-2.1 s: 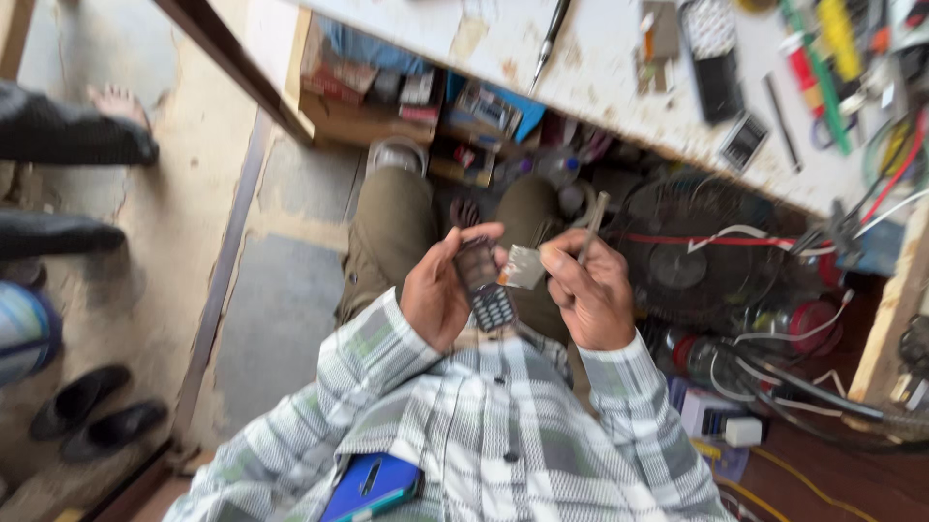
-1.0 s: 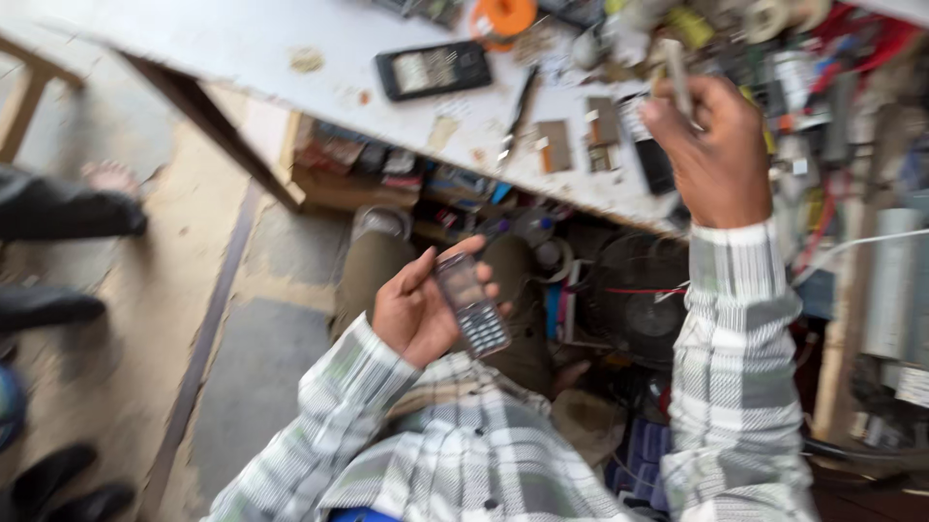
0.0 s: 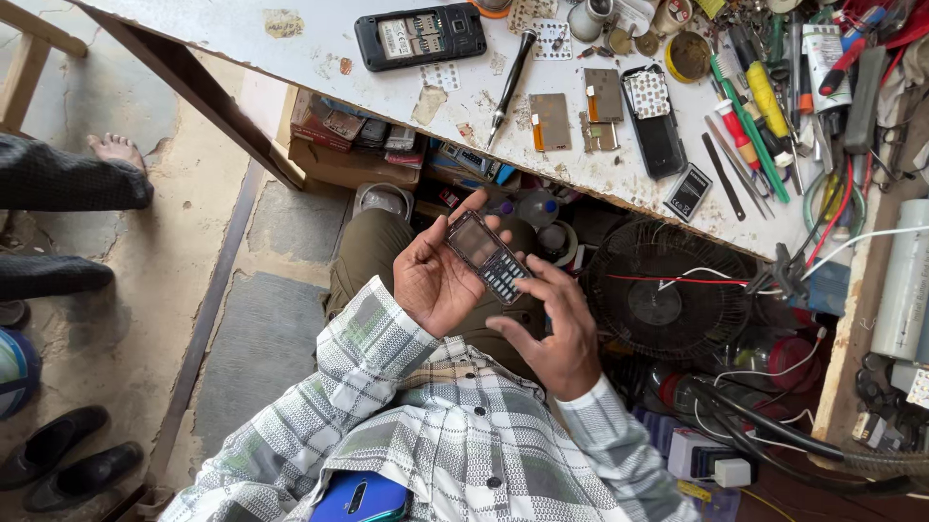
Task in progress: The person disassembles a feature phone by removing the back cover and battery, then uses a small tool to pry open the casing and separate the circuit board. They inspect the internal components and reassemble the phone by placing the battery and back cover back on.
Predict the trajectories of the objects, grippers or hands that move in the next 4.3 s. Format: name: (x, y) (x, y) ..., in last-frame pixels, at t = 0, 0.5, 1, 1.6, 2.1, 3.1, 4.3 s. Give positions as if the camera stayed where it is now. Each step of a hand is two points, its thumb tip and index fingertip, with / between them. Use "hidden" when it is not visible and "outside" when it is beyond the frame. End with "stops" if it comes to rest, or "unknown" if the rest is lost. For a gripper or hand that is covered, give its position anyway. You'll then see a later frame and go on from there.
phone front housing with keypad: (489, 257) (511, 253) (515, 253) (512, 254) (511, 256) (504, 269) (493, 266)
left hand: (439, 217)/(481, 196) (488, 270)/(473, 201) (492, 271)/(477, 204) (494, 296)/(497, 250) (491, 291)/(497, 257) (489, 288)/(492, 277) (478, 295)/(484, 286)
right hand: (491, 321)/(521, 280) (550, 280)/(519, 275) (545, 285)/(530, 274) (535, 287)/(526, 274) (532, 289)/(522, 274) (518, 300)/(512, 292) (508, 296)/(508, 282)

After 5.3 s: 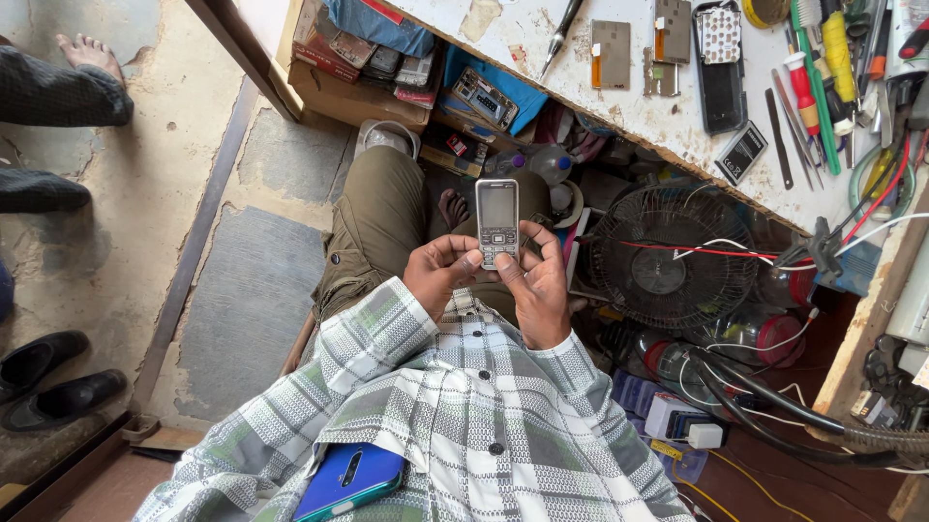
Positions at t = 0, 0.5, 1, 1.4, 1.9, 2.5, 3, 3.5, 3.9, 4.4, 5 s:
phone front housing with keypad: (498, 225) (487, 223) (433, 169) outside outside outside stops
black feature phone without back cover: outside outside outside outside outside outside outside outside outside outside (538, 239)
left hand: (482, 251)/(486, 245) (481, 248)/(489, 248) (464, 202)/(450, 134) outside outside (415, 193)/(369, 137) (413, 178)/(368, 118) (364, 151)/(336, 165) (425, 5)/outside outside (513, 218)/(538, 179)
right hand: (497, 248)/(515, 215) (497, 254)/(518, 221) (473, 216)/(474, 211) (496, 213)/(506, 185) (532, 197)/(562, 183) (493, 229)/(539, 188) (471, 238)/(529, 184) (489, 257)/(504, 222) (482, 250)/(499, 216) (478, 256)/(500, 215) (662, 205)/(762, 137)

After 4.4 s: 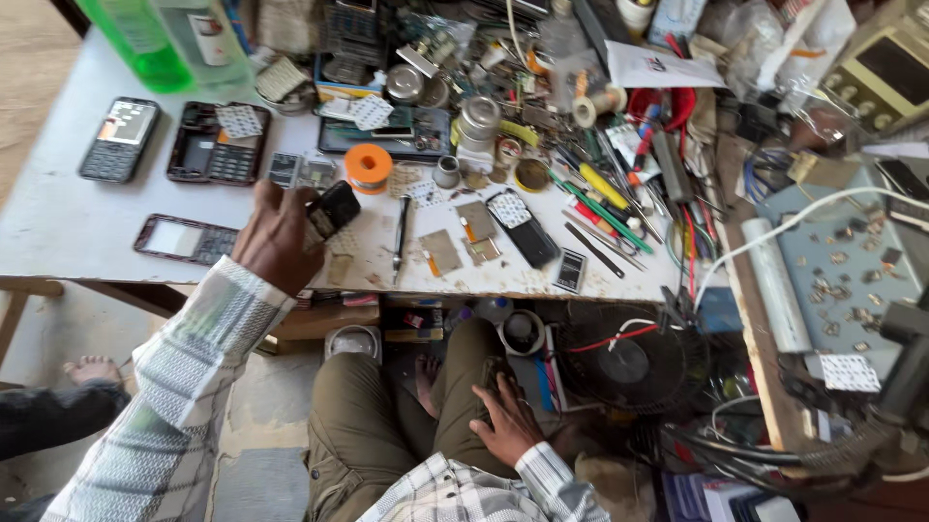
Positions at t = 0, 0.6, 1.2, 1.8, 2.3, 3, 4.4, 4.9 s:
black feature phone without back cover: (322, 216) (467, 391) (472, 398) (456, 395) (449, 394) (443, 401) (424, 388) (419, 389)
flat dark pry tool: (594, 249) (594, 249) (655, 269) (475, 381) (475, 380) (468, 376) (465, 401) (456, 400)
left hand: (318, 242)/(308, 185) (457, 376)/(471, 334) (450, 368)/(487, 339) (425, 361)/(458, 344) (425, 364)/(452, 347) (414, 369)/(444, 354) (387, 363)/(422, 345) (387, 366)/(426, 347)
right hand: (460, 417)/(467, 370) (581, 313)/(611, 241) (670, 269)/(663, 252) (488, 388)/(487, 375) (479, 381)/(480, 363) (475, 383)/(473, 366) (471, 408)/(467, 389) (461, 406)/(458, 386)

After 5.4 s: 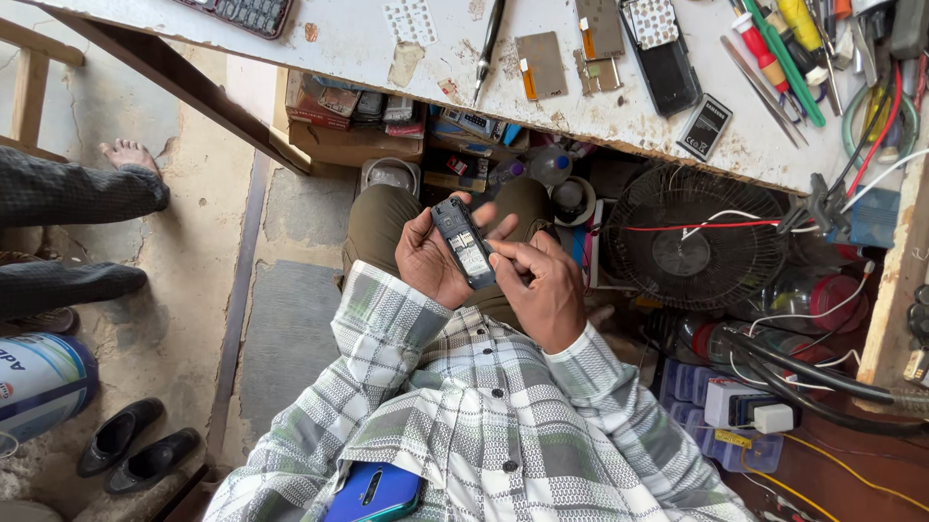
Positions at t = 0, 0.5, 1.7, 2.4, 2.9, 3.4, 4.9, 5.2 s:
black feature phone without back cover: (464, 244) (461, 244) (460, 242) (459, 239) (462, 238) (461, 231) (475, 233) (480, 233)
flat dark pry tool: (502, 255) (497, 253) (501, 261) (501, 269) (505, 267) (510, 268) (528, 265) (537, 258)
left hand: (425, 209)/(465, 196) (425, 210)/(470, 203) (419, 206)/(463, 192) (421, 207)/(465, 196) (423, 202)/(460, 184) (417, 208)/(447, 169) (430, 205)/(466, 177) (438, 206)/(466, 171)
right hand: (495, 261)/(494, 240) (491, 255)/(491, 242) (501, 267)/(498, 251) (500, 278)/(498, 263) (507, 274)/(507, 259) (507, 273)/(508, 257) (488, 281)/(513, 249) (488, 279)/(512, 255)

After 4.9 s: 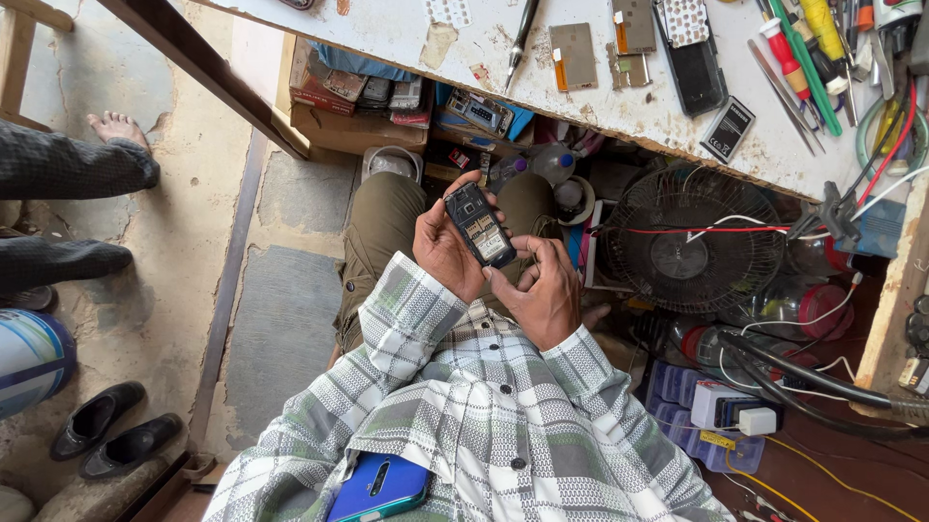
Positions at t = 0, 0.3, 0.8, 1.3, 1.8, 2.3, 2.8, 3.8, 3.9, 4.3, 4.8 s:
black feature phone without back cover: (480, 226) (485, 226) (488, 227) (486, 217) (481, 215) (482, 211) (494, 223) (497, 213) stops
flat dark pry tool: (531, 261) (540, 254) (509, 235) (503, 240) (499, 240) (506, 244) hidden hidden hidden hidden (562, 234)
left hand: (437, 195)/(474, 169) (445, 196)/(475, 163) (447, 189)/(474, 151) (450, 192)/(476, 154) (444, 202)/(469, 159) (424, 209)/(460, 162) (460, 197)/(478, 179) (464, 201)/(475, 178) (463, 203)/(475, 179) (464, 200)/(481, 177) (448, 192)/(465, 156)
right hand: (490, 275)/(517, 244) (490, 273)/(514, 250) (498, 237)/(495, 212) (488, 238)/(493, 231) (484, 239)/(490, 229) (485, 233)/(492, 222) (482, 232)/(500, 209) (489, 223)/(500, 212) (488, 225)/(500, 215) (486, 224)/(500, 213) (528, 223)/(546, 198)

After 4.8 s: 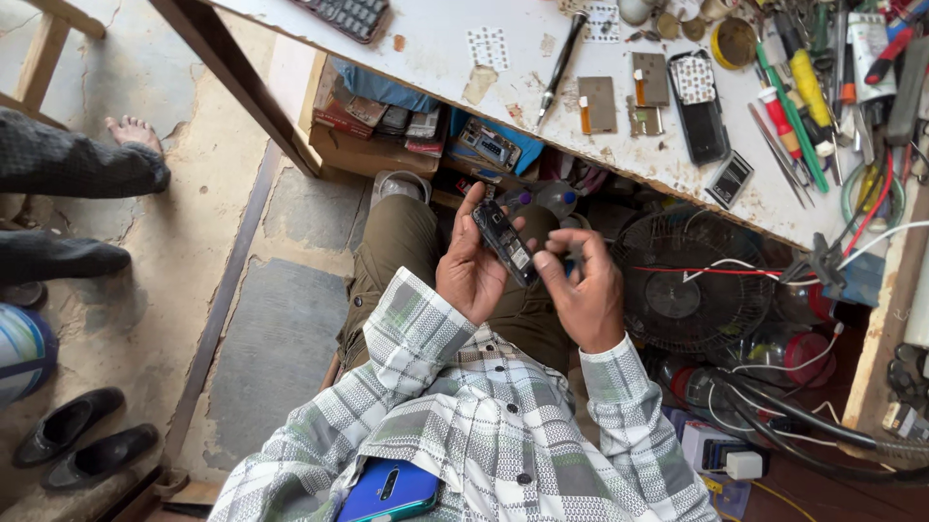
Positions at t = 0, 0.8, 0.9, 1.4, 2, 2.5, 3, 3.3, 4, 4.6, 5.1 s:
black feature phone without back cover: (505, 242) (520, 259) (519, 259) (517, 261) (502, 255) (506, 255) (502, 264) (501, 254) (479, 330) (473, 339) (472, 336)
flat dark pry tool: (568, 264) (578, 251) (572, 254) (570, 249) (568, 250) (525, 254) (523, 265) (523, 283) (502, 338) stops
left hand: (460, 216)/(478, 185) (513, 259)/(515, 204) (511, 257)/(512, 203) (504, 260)/(510, 203) (509, 266)/(494, 196) (513, 270)/(497, 199) (507, 286)/(499, 207) (508, 274)/(498, 201) (473, 321)/(481, 279) (469, 332)/(475, 293) (470, 332)/(476, 291)
right hand: (536, 252)/(554, 229) (520, 274)/(533, 237) (519, 270)/(538, 235) (518, 269)/(529, 239) (550, 243)/(547, 227) (517, 256)/(525, 252) (511, 271)/(515, 265) (511, 267)/(523, 276) (486, 342)/(488, 336) (484, 355)/(485, 351) (483, 360)/(486, 354)

